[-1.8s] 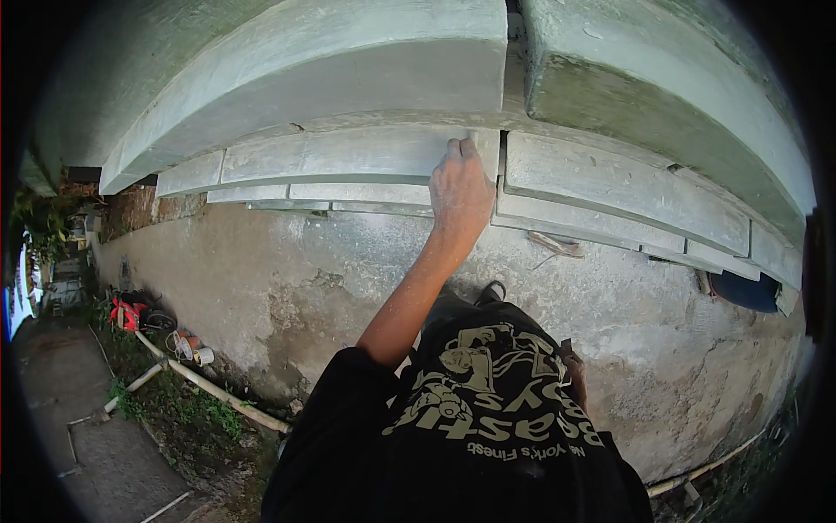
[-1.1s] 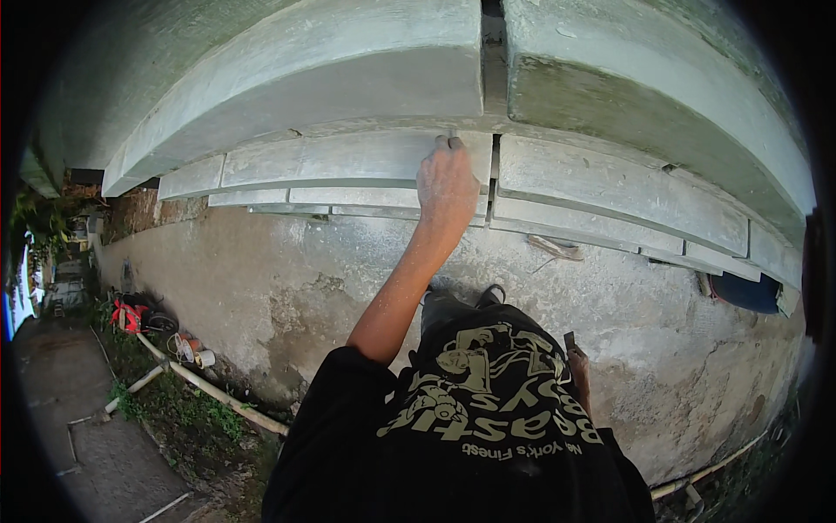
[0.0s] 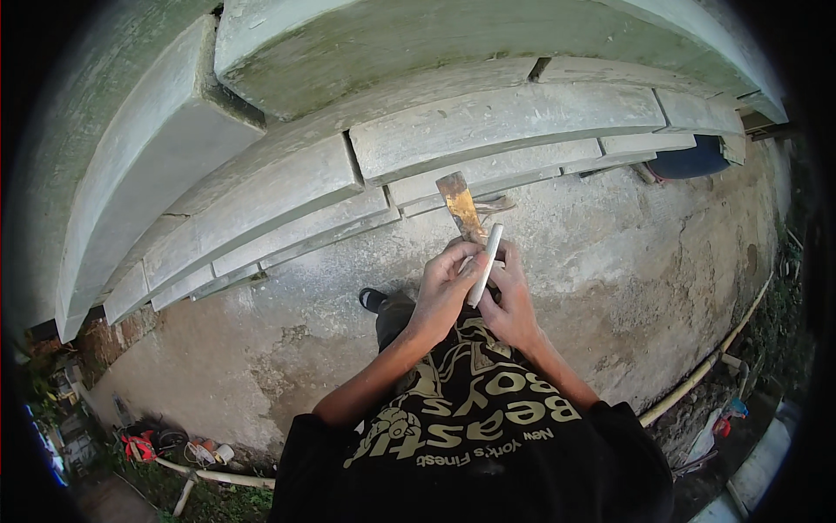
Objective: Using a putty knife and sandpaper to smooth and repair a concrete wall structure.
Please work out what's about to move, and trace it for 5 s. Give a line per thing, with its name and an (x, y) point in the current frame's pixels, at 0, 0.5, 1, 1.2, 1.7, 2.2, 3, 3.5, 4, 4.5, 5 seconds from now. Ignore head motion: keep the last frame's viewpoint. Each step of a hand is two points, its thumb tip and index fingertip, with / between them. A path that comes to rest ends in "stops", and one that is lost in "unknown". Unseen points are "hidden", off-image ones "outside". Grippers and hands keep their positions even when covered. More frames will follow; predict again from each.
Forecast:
rusty putty knife with black and yellow handle: (472, 233) (497, 229) (472, 226) (428, 250) (350, 380) (347, 334) (357, 365) (360, 378) (328, 354) (326, 367) (332, 369)
flat whitish sandpaper block: (485, 264) (508, 238) (525, 211) (605, 138) (635, 106) (534, 107) (490, 118) (501, 117) (388, 150) (520, 115) (398, 139)
left hand: (481, 258)/(488, 257) (496, 229)/(507, 233) (455, 204)/(477, 209) (427, 241)/(433, 251) (354, 369)/(354, 378) (348, 327)/(351, 336) (357, 358)/(360, 366) (359, 369)/(353, 376) (326, 347)/(333, 352) (326, 359)/(327, 366) (332, 364)/(333, 372)
right hand: (481, 285)/(472, 249) (510, 265)/(496, 238) (524, 230)/(515, 220) (607, 156)/(609, 148) (629, 108)/(629, 109) (543, 120)/(541, 108) (496, 135)/(494, 118) (497, 125)/(497, 121) (391, 165)/(387, 144) (514, 118)/(520, 121) (404, 149)/(397, 130)

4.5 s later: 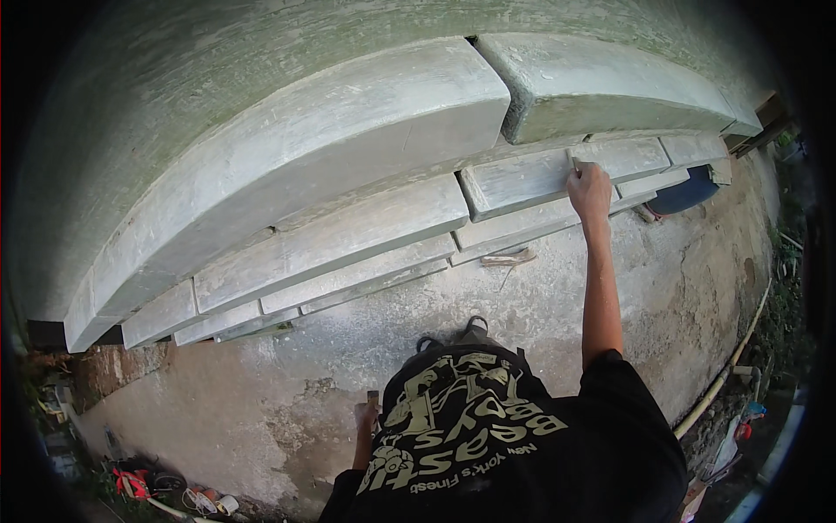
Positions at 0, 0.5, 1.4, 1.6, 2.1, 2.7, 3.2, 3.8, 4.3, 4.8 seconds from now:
rusty putty knife with black and yellow handle: (372, 411) (373, 416) (370, 410) (370, 411) (377, 425) (369, 411) (378, 405) (484, 337) (560, 342) (595, 334)
flat whitish sandpaper block: (575, 169) (493, 183) (469, 189) (464, 188) (446, 191) (524, 190) (462, 239) (487, 325) (557, 337) (479, 288)
left hand: (373, 403)/(373, 410) (372, 411)/(373, 418) (372, 402)/(374, 409) (373, 404)/(375, 409) (379, 417)/(375, 428) (369, 404)/(374, 408) (380, 399)/(384, 404) (476, 325)/(487, 323) (557, 333)/(560, 336) (474, 289)/(474, 298)
right hand: (571, 171)/(574, 174) (499, 192)/(491, 176) (474, 205)/(474, 192) (472, 203)/(466, 187) (457, 203)/(450, 185) (529, 207)/(524, 188) (467, 254)/(463, 235) (484, 341)/(483, 304) (564, 364)/(571, 323) (594, 344)/(605, 319)

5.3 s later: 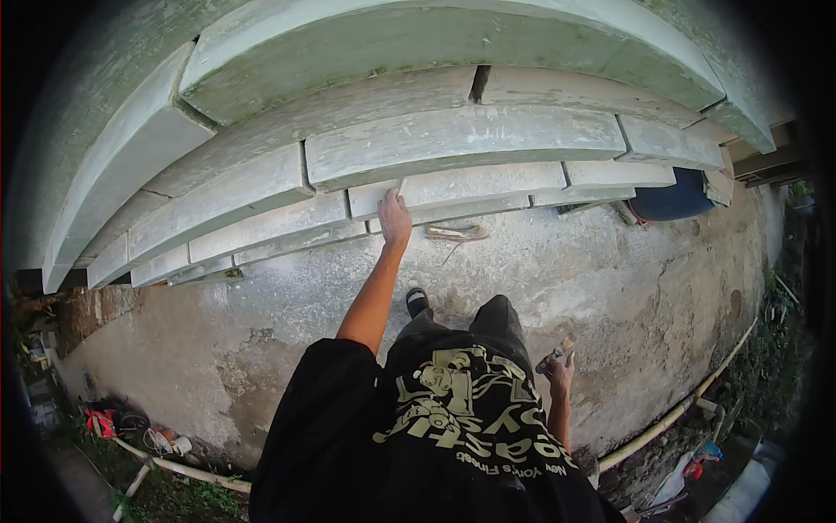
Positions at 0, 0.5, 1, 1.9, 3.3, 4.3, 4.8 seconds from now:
rusty putty knife with black and yellow handle: (555, 358) (598, 327) (622, 331) (620, 323) (613, 305) (632, 310) (633, 318)
flat whitish sandpaper block: (397, 191) (396, 191) (433, 186) (457, 181) (464, 187) (469, 178) (477, 174)
left hand: (398, 197)/(394, 191) (399, 194)/(393, 187) (436, 191)/(433, 188) (462, 189)/(456, 177) (467, 199)/(464, 195) (471, 181)/(469, 179) (481, 180)/(472, 165)
right hand: (549, 358)/(570, 350) (591, 329)/(605, 321) (618, 333)/(625, 325) (611, 332)/(612, 320) (612, 307)/(615, 299) (633, 313)/(637, 306) (634, 318)/(639, 311)

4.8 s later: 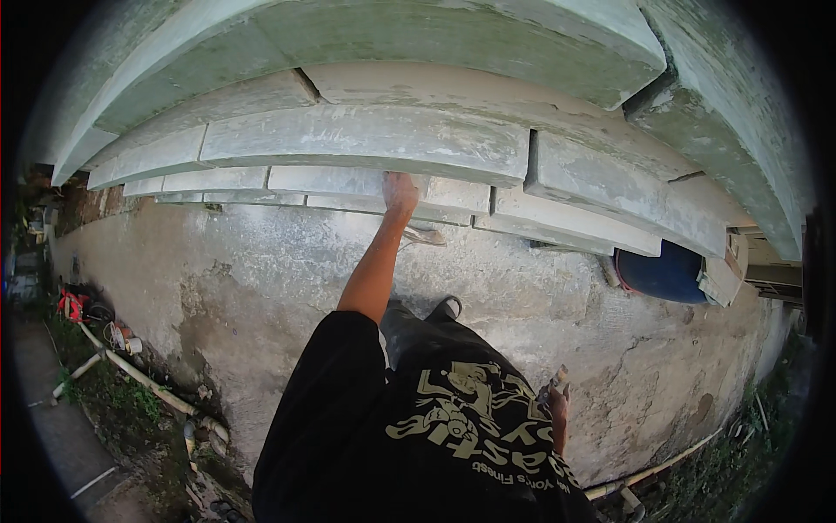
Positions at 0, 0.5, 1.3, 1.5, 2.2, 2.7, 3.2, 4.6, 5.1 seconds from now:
rusty putty knife with black and yellow handle: (553, 387) (568, 379) (558, 377) (563, 381) (551, 395) (545, 396) (552, 393) (545, 403) (549, 398)
flat whitish sandpaper block: (404, 177) (361, 183) (422, 191) (404, 184) (456, 192) (480, 193) (429, 183) (475, 191) (462, 192)
left hand: (406, 184)/(401, 166) (368, 201)/(365, 190) (425, 209)/(424, 201) (409, 202)/(407, 195) (461, 209)/(459, 199) (481, 212)/(480, 203) (433, 186)/(433, 181) (474, 198)/(475, 187) (464, 210)/(461, 196)
right hand: (550, 388)/(564, 382) (565, 377)/(574, 372) (556, 379)/(559, 372) (561, 381)/(572, 376) (547, 397)/(560, 390) (540, 397)/(550, 389) (549, 392)/(548, 388) (542, 402)/(551, 394) (544, 399)/(555, 392)

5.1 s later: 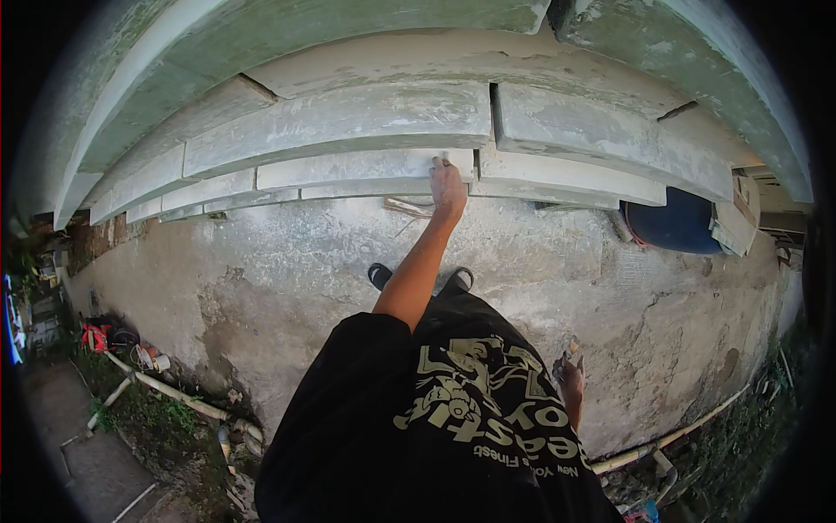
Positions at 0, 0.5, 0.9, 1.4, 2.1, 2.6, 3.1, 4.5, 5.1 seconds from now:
rusty putty knife with black and yellow handle: (567, 361) (500, 250) (390, 243) (384, 247) (394, 304) (438, 391) (401, 354) (409, 359) (398, 339)
flat whitish sandpaper block: (444, 161) (437, 246) (392, 246) (400, 249) (542, 168) (534, 164) (480, 160) (479, 162) (470, 168)
left hand: (449, 179)/(445, 165) (437, 245)/(437, 236) (387, 236)/(391, 232) (377, 235)/(391, 234) (399, 299)/(399, 307) (436, 381)/(439, 387) (401, 346)/(403, 352) (411, 357)/(415, 362) (407, 337)/(406, 346)
right hand: (561, 363)/(573, 354) (501, 266)/(519, 229) (396, 268)/(402, 222) (400, 248)/(398, 228) (533, 168)/(539, 166) (528, 159)/(533, 156) (474, 155)/(482, 155) (473, 163)/(480, 166) (463, 164)/(471, 169)

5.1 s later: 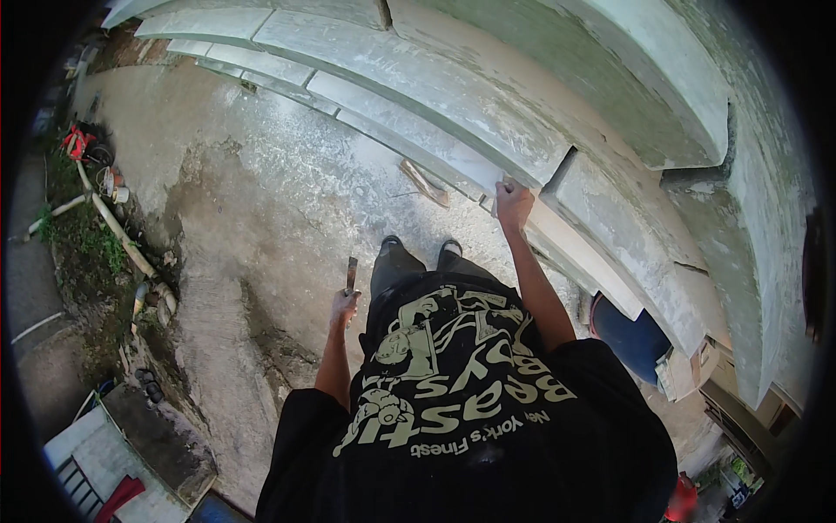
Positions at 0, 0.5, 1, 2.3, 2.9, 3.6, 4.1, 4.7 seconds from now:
rusty putty knife with black and yellow handle: (349, 290) (335, 299) (318, 252) (348, 273) (355, 287) (348, 282) (361, 247) (375, 218)
flat whitish sandpaper block: (502, 188) (448, 163) (479, 164) (484, 169) (497, 169) (512, 182) (493, 183) (523, 202)
left hand: (357, 293)/(352, 300) (340, 298)/(335, 305) (325, 254)/(319, 260) (355, 273)/(352, 280) (363, 288)/(359, 294) (355, 284)/(351, 289) (369, 251)/(364, 255) (384, 226)/(371, 233)
right hand: (498, 182)/(502, 190) (442, 168)/(446, 158) (471, 166)/(477, 168) (480, 170)/(484, 163) (494, 169)/(495, 162) (509, 174)/(513, 177) (491, 186)/(492, 181) (518, 203)/(521, 202)

